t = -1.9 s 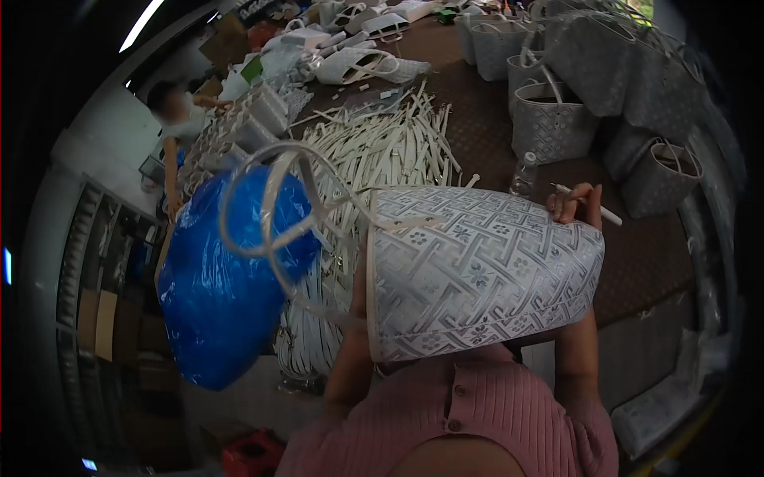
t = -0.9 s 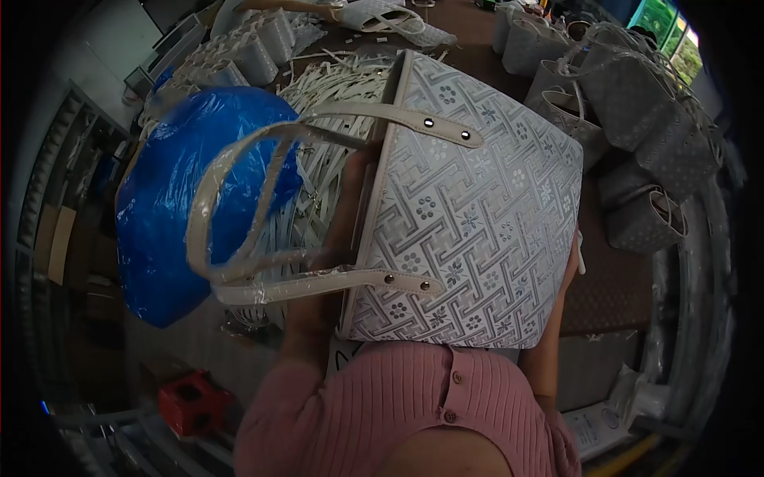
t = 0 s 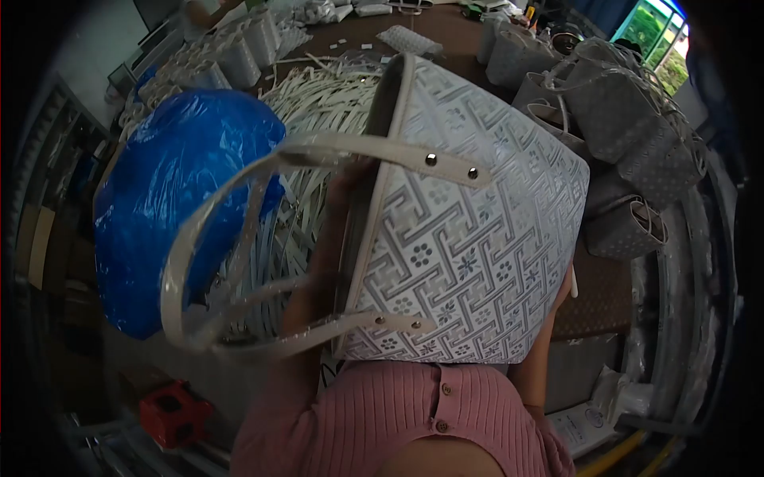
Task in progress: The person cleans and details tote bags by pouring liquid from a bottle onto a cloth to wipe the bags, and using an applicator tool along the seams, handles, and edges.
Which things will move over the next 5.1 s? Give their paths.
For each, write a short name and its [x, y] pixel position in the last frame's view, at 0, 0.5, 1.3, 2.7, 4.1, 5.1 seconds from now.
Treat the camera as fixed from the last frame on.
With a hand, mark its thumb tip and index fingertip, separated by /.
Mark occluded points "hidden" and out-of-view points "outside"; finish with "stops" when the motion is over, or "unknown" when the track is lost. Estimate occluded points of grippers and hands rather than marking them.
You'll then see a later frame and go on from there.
silver patterned tote bag: [466, 227] [468, 217] [445, 226] [394, 185] [368, 196] [348, 206]
white applicator pen: [573, 284] [576, 284] [533, 280] [491, 301] [563, 172] [461, 272]
white cloth: hidden hidden [544, 248] [544, 248] [544, 248] [528, 239]
left hand: [372, 125]/[386, 113] [338, 155]/[349, 133] [317, 271]/[331, 239] [294, 222]/[320, 209] unknown
right hand: [569, 250]/[558, 226] [570, 251]/[565, 228] [531, 259]/[509, 258] [479, 318]/[499, 250] [554, 175]/[544, 156] [534, 233]/[541, 239]

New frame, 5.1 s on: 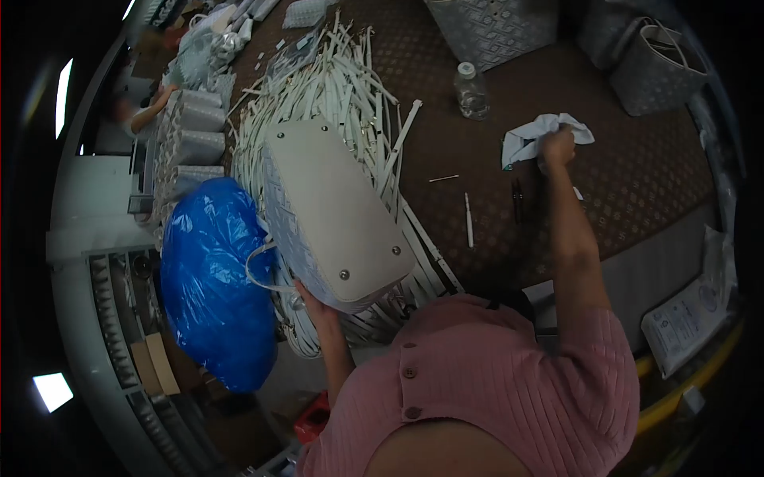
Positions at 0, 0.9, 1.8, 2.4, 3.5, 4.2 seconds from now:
silver patterned tote bag: [332, 215] hidden [375, 221] [400, 213] [237, 42] [237, 42]
white cloth: [540, 137] [292, 120] [558, 181] stops
right hand: [545, 125]/[561, 126] [307, 125]/[311, 119] [431, 239]/[443, 202] [503, 217]/[482, 217] [514, 104]/[513, 92] unknown

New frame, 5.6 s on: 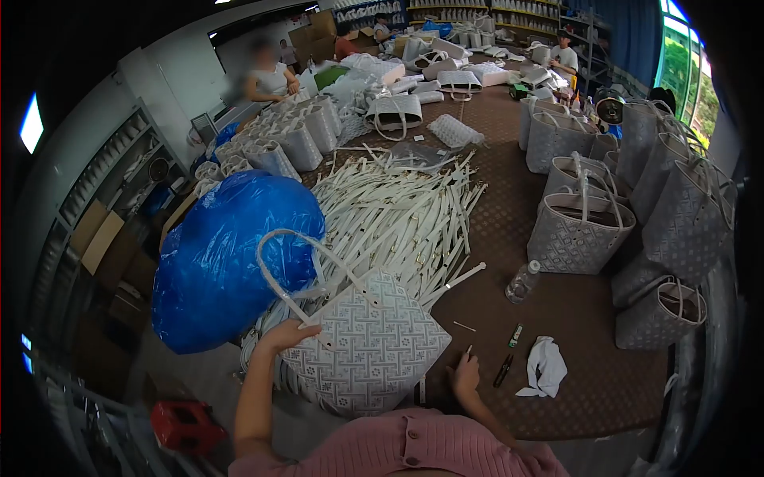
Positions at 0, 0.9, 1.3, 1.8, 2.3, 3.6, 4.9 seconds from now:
silver patterned tote bag: [364, 346] [402, 346] [409, 356] [443, 347] [447, 345] [454, 347] [466, 338]
white applicator pen: [467, 357] [457, 348] [451, 372] [409, 397] [394, 411] [413, 402] hidden
left hand: [318, 330]/[311, 334] [353, 357]/[361, 356] [345, 364]/[365, 367] [342, 372]/[361, 376] [343, 376]/[361, 378] [346, 380]/[364, 373] [337, 400]/[351, 393]
right hand: [449, 368]/[464, 356] [456, 345]/[448, 342] [450, 367]/[437, 363] [386, 393]/[389, 389] [372, 401]/[376, 398] [382, 396]/[387, 399] [554, 324]/[534, 317]

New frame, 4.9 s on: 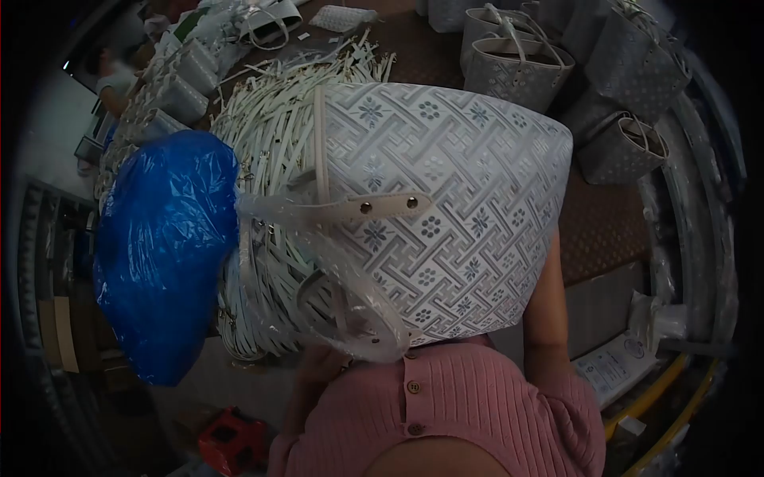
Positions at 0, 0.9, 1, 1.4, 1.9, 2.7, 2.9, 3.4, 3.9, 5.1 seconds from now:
silver patterned tote bag: [442, 209] [461, 209] [462, 209] [464, 205] [401, 239] [426, 205] [427, 205] [421, 204] [425, 186] [373, 240]
white applicator pen: hidden hidden hidden hidden [522, 193] [560, 228] [559, 230] [559, 234] [571, 239] [449, 239]
left hand: [346, 342]/[355, 326] [353, 344]/[366, 336] [353, 345]/[365, 337] [343, 334]/[350, 322] [301, 276]/[312, 235] [317, 227]/[338, 213] [321, 226]/[341, 209] [317, 225]/[333, 202] [319, 211]/[319, 192] [262, 268]/[270, 261]
right hand: [545, 162]/[520, 159] [564, 175]/[542, 170] [566, 181]/[545, 175] [568, 185]/[548, 178] [519, 172]/[504, 178] [548, 203]/[545, 191] [551, 205]/[548, 194] [553, 209]/[549, 198] [559, 226]/[556, 202] [437, 237]/[447, 230]

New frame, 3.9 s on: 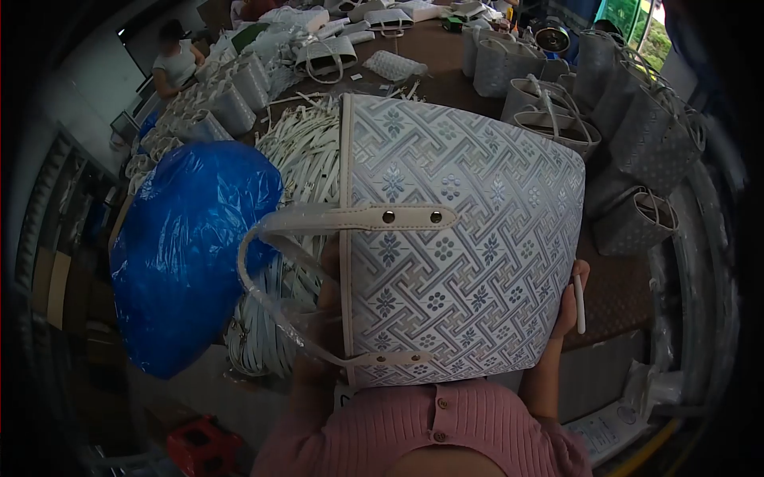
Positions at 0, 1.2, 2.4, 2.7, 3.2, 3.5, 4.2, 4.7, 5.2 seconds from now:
silver patterned tote bag: [460, 244] [399, 286] stops
white applicator pen: [579, 301] [469, 295] [472, 257] stops
white cloth: [552, 283] [552, 283] [571, 263] [581, 257] [570, 246] [563, 243] [565, 244] [524, 260] [434, 265]
clear plastic bottle: [504, 201] [504, 201] [505, 201] [520, 203] [552, 211] [549, 212] [509, 203] [490, 208] [490, 208]
left hand: [360, 250]/[362, 233] [290, 291]/[299, 286] [498, 213]/[497, 186] [522, 218]/[522, 191] [543, 225]/[565, 205] [541, 226]/[565, 209] [513, 216]/[510, 189] [413, 254]/[409, 249] [356, 242]/[367, 250]
right hand: [570, 289]/[570, 269] [458, 291]/[468, 286] [579, 251]/[572, 254] [586, 250]/[582, 251] [572, 241]/[571, 239] [565, 240]/[564, 237] [573, 237]/[565, 233] [530, 251]/[525, 250] [430, 264]/[431, 264]

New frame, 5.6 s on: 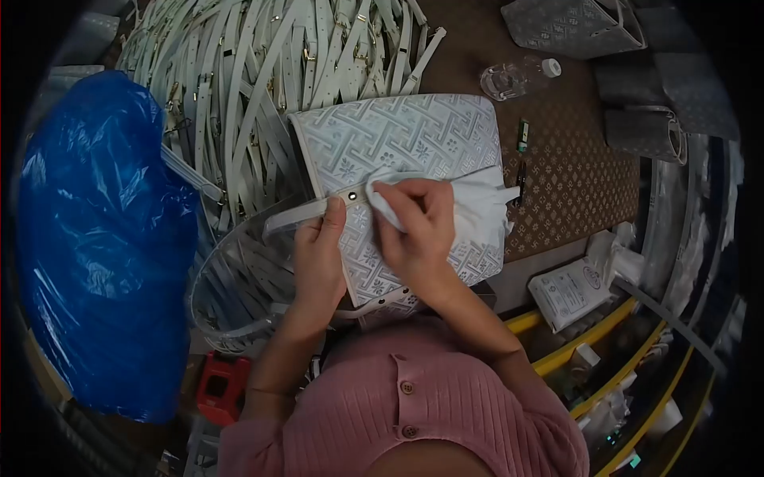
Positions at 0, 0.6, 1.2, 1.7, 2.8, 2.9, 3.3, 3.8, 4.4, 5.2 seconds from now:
silver patterned tote bag: [403, 191] [396, 195] [394, 192] [393, 189] [390, 190] [390, 190] [390, 190] [390, 188] [390, 185] [388, 192]
white cloth: [460, 205] [445, 190] [445, 183] [439, 177] [435, 182] [433, 182] [431, 180] [434, 182] [437, 183] [425, 181]
right hand: [389, 210]/[389, 186] [381, 211]/[379, 185] [371, 209]/[370, 183] [381, 198]/[384, 173] [365, 201]/[363, 180] [366, 204]/[360, 184] [361, 199]/[363, 174] [359, 198]/[364, 172] [356, 199]/[362, 171] [417, 182]/[418, 165]

